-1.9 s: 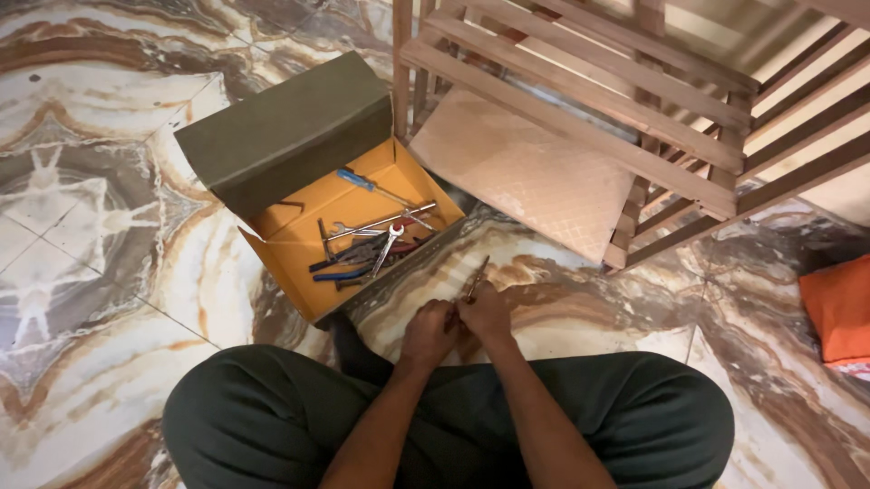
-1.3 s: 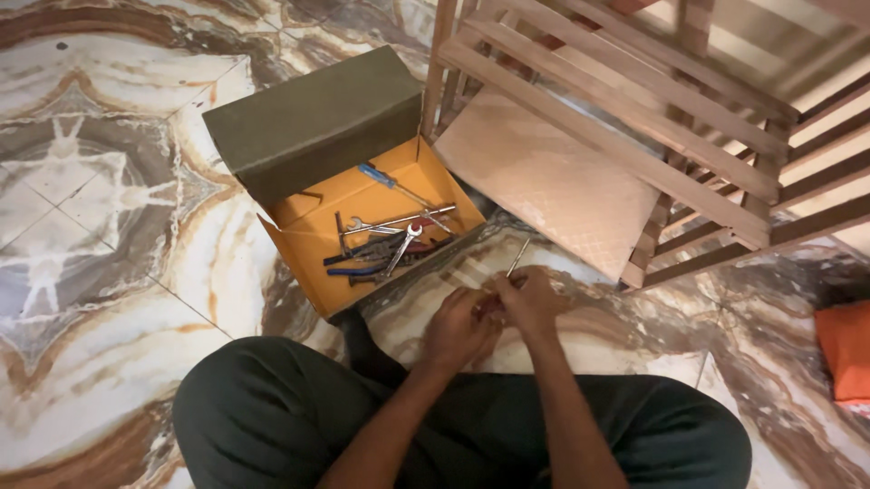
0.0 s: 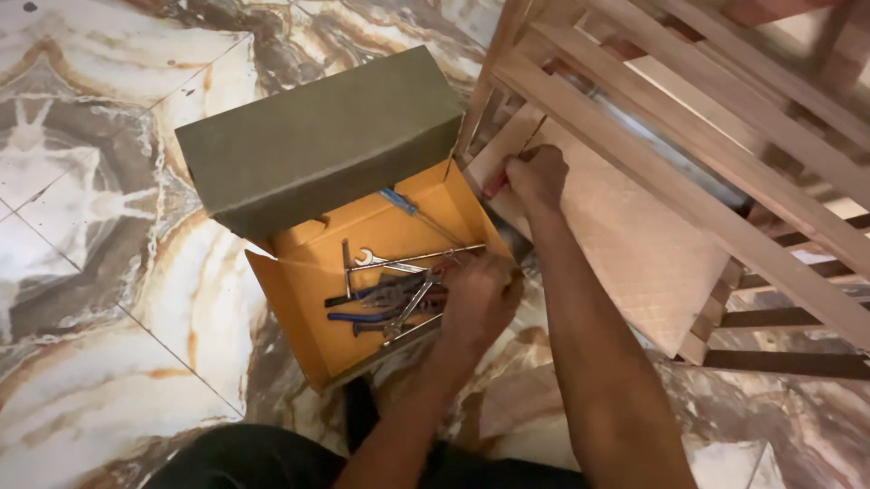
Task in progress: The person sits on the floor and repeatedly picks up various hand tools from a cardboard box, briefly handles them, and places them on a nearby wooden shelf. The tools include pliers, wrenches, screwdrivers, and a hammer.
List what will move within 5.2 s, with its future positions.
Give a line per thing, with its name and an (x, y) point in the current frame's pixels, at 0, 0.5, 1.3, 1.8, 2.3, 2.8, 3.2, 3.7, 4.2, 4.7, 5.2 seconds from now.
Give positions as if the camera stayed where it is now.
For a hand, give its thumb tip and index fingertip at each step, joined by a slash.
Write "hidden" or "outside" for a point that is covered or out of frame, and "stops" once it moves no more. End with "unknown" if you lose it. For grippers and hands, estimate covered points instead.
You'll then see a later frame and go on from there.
blue-handled screwdriver: (419, 215) (419, 215) (419, 215) (419, 215) (421, 215) (428, 230) (585, 328) (532, 352) (525, 335) (515, 341) (517, 337)
left hand: (517, 280)/(512, 274) (518, 281)/(510, 281) (519, 305)/(509, 292) (475, 324)/(461, 307) (467, 315)/(455, 310) (469, 321)/(463, 309) (489, 333)/(483, 312) (504, 390)/(514, 375) (497, 382)/(507, 365) (500, 376)/(510, 361) (495, 373)/(509, 352)
right hand: (511, 165)/(512, 173) (495, 159)/(500, 164) (530, 207)/(534, 204) (452, 242)/(455, 237) (438, 223)/(435, 220) (445, 243)/(442, 222) (608, 351)/(605, 332) (544, 345)/(544, 335) (530, 347)/(539, 342) (521, 355)/(526, 351) (514, 359)/(533, 346)

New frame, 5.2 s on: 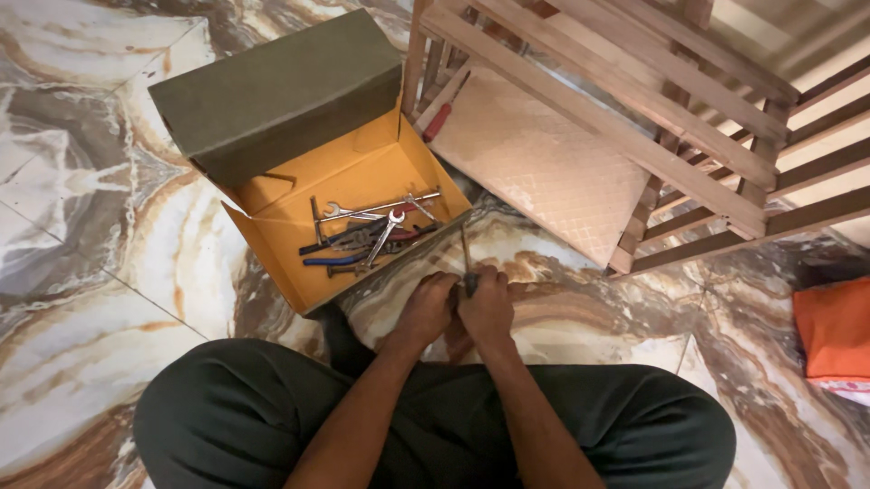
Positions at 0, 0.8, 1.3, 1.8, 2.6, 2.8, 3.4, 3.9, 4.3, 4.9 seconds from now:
blue-handled screwdriver: (468, 269) (481, 271) (496, 280) (491, 267) (535, 236) (528, 220) (499, 149) (468, 123) (467, 118) (465, 115)
left hand: (448, 297)/(459, 278) (472, 292)/(475, 279) (491, 294)/(493, 277) (481, 262)/(480, 239) (464, 250)/(472, 253) (462, 248)/(473, 253) (438, 222)/(438, 214) (443, 222)/(436, 212) (442, 226)/(438, 215) (440, 227)/(437, 220)
right hand: (465, 287)/(481, 274) (487, 283)/(491, 287) (508, 302)/(493, 309) (506, 292)/(497, 278) (558, 218)/(549, 230) (521, 219)/(517, 228) (477, 156)/(482, 164) (458, 120)/(475, 110) (456, 115)/(471, 108) (452, 109)/(463, 109)

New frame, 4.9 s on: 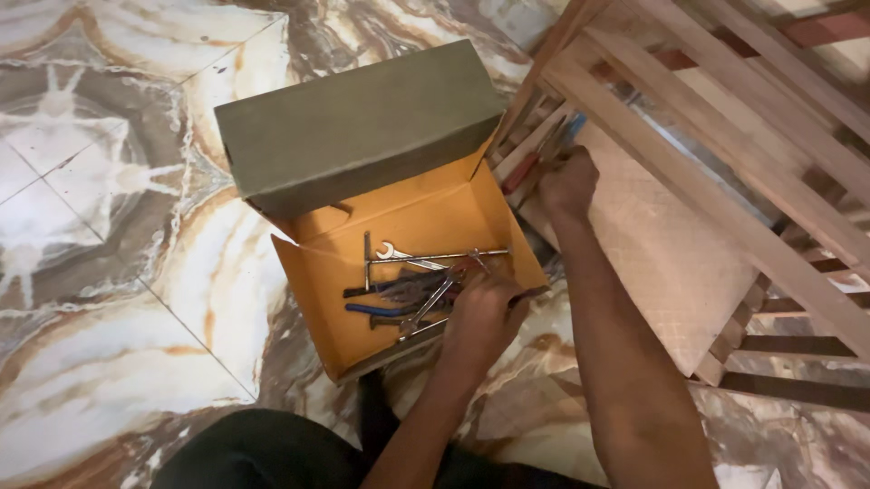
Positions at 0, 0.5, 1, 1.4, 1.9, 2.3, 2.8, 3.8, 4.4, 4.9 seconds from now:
steel open-ended wrench: (431, 302) (435, 297) (439, 292) (462, 300) (549, 383) (528, 364) (530, 370) (534, 371) (532, 373) (541, 373)
left hand: (525, 305)/(522, 295) (476, 298)/(477, 295) (411, 311)/(413, 288) (412, 302)/(408, 275) (516, 381)/(530, 366) (498, 391)/(518, 376) (490, 392)/(510, 372) stops
right hand: (548, 156)/(560, 157) (495, 255)/(499, 244) (453, 279)/(447, 273) (471, 297)/(477, 289) (569, 383)/(566, 387) (544, 384)/(553, 379) (515, 402)/(539, 396) (521, 405)/(536, 392) (523, 400)/(535, 396) (533, 395)/(547, 390)

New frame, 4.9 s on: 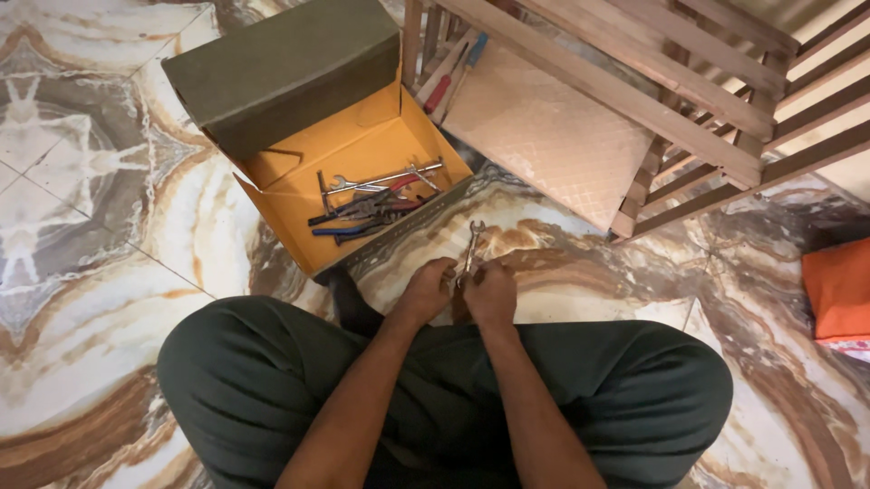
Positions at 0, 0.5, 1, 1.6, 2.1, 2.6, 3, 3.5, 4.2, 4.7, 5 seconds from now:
steel open-ended wrench: (470, 253) (470, 256) (467, 256) (483, 242) (485, 161) (457, 107) (451, 93) (453, 103) stops
left hand: (441, 281)/(452, 263) (449, 283)/(458, 266) (457, 286)/(464, 269) (472, 277)/(478, 259) (465, 195)/(472, 175) (444, 172)/(448, 159) (440, 170)/(445, 158) (433, 184)/(437, 172) (392, 228)/(379, 220) stops
right hand: (468, 274)/(480, 269) (463, 283)/(475, 281) (466, 287)/(460, 282) (476, 272)/(472, 271) (486, 188)/(479, 185) (458, 125)/(457, 121) (448, 112)/(453, 104) (448, 130)/(452, 124) (376, 173)/(371, 166) (344, 179)/(341, 175) (336, 174)/(345, 173)

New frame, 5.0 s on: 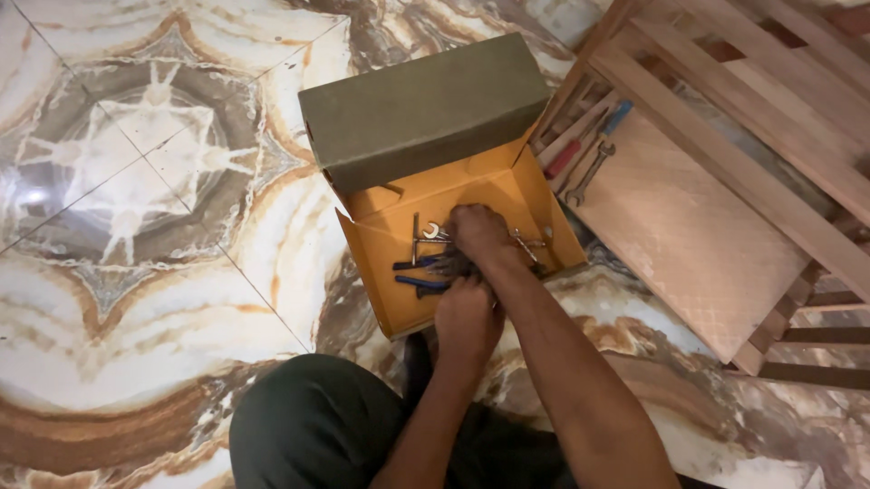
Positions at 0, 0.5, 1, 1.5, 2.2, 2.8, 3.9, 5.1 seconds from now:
shiny silver open-ended wrench: (457, 239) (458, 234) (461, 235) (481, 195) (556, 331) (551, 323) stops
left hand: (499, 301)/(493, 293) (498, 297)/(493, 293) (500, 302)/(493, 290) (501, 296)/(494, 287) (535, 354)/(549, 349) (536, 366)/(545, 354) (537, 367)/(549, 353) (546, 365)/(555, 353)
right hand: (448, 224)/(455, 223) (449, 234)/(448, 218) (453, 239)/(452, 221) (472, 198)/(475, 185) (571, 318)/(577, 309) (559, 357)/(572, 350) (539, 362)/(564, 353) (555, 356)/(563, 354)

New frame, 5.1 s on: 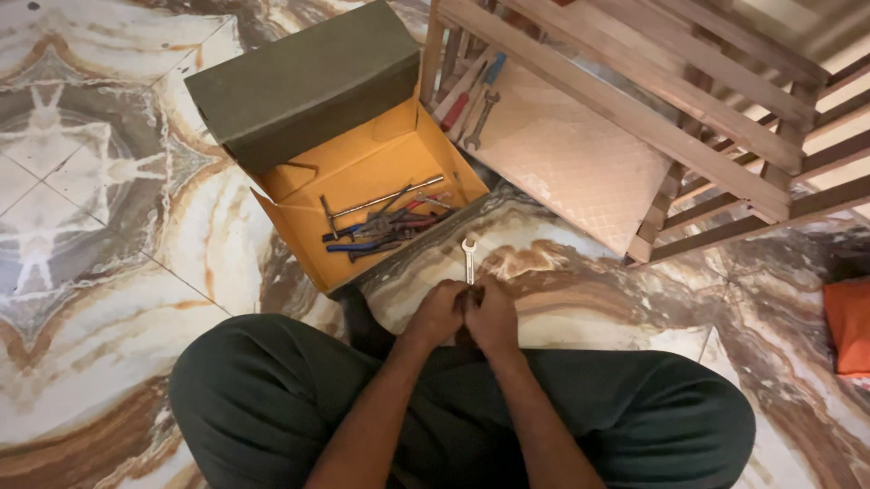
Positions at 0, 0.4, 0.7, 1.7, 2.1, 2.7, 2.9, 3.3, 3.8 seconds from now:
shiny silver open-ended wrench: (470, 269) (470, 270) (471, 273) (464, 271) (491, 269) (502, 166) (496, 139) (486, 128) (485, 129)
left hand: (464, 302)/(471, 290) (461, 303)/(470, 291) (462, 303)/(471, 291) (462, 299)/(464, 289) (484, 292)/(490, 278) (466, 232)/(467, 211) (440, 212)/(443, 197) (439, 214)/(441, 201) (439, 214)/(439, 205)
right hand: (468, 291)/(476, 289) (466, 300)/(480, 295) (468, 305)/(474, 306) (474, 297)/(473, 287) (490, 287)/(487, 280) (501, 187)/(501, 175) (494, 156)/(495, 146) (486, 140)/(486, 138) (480, 149)/(489, 140)

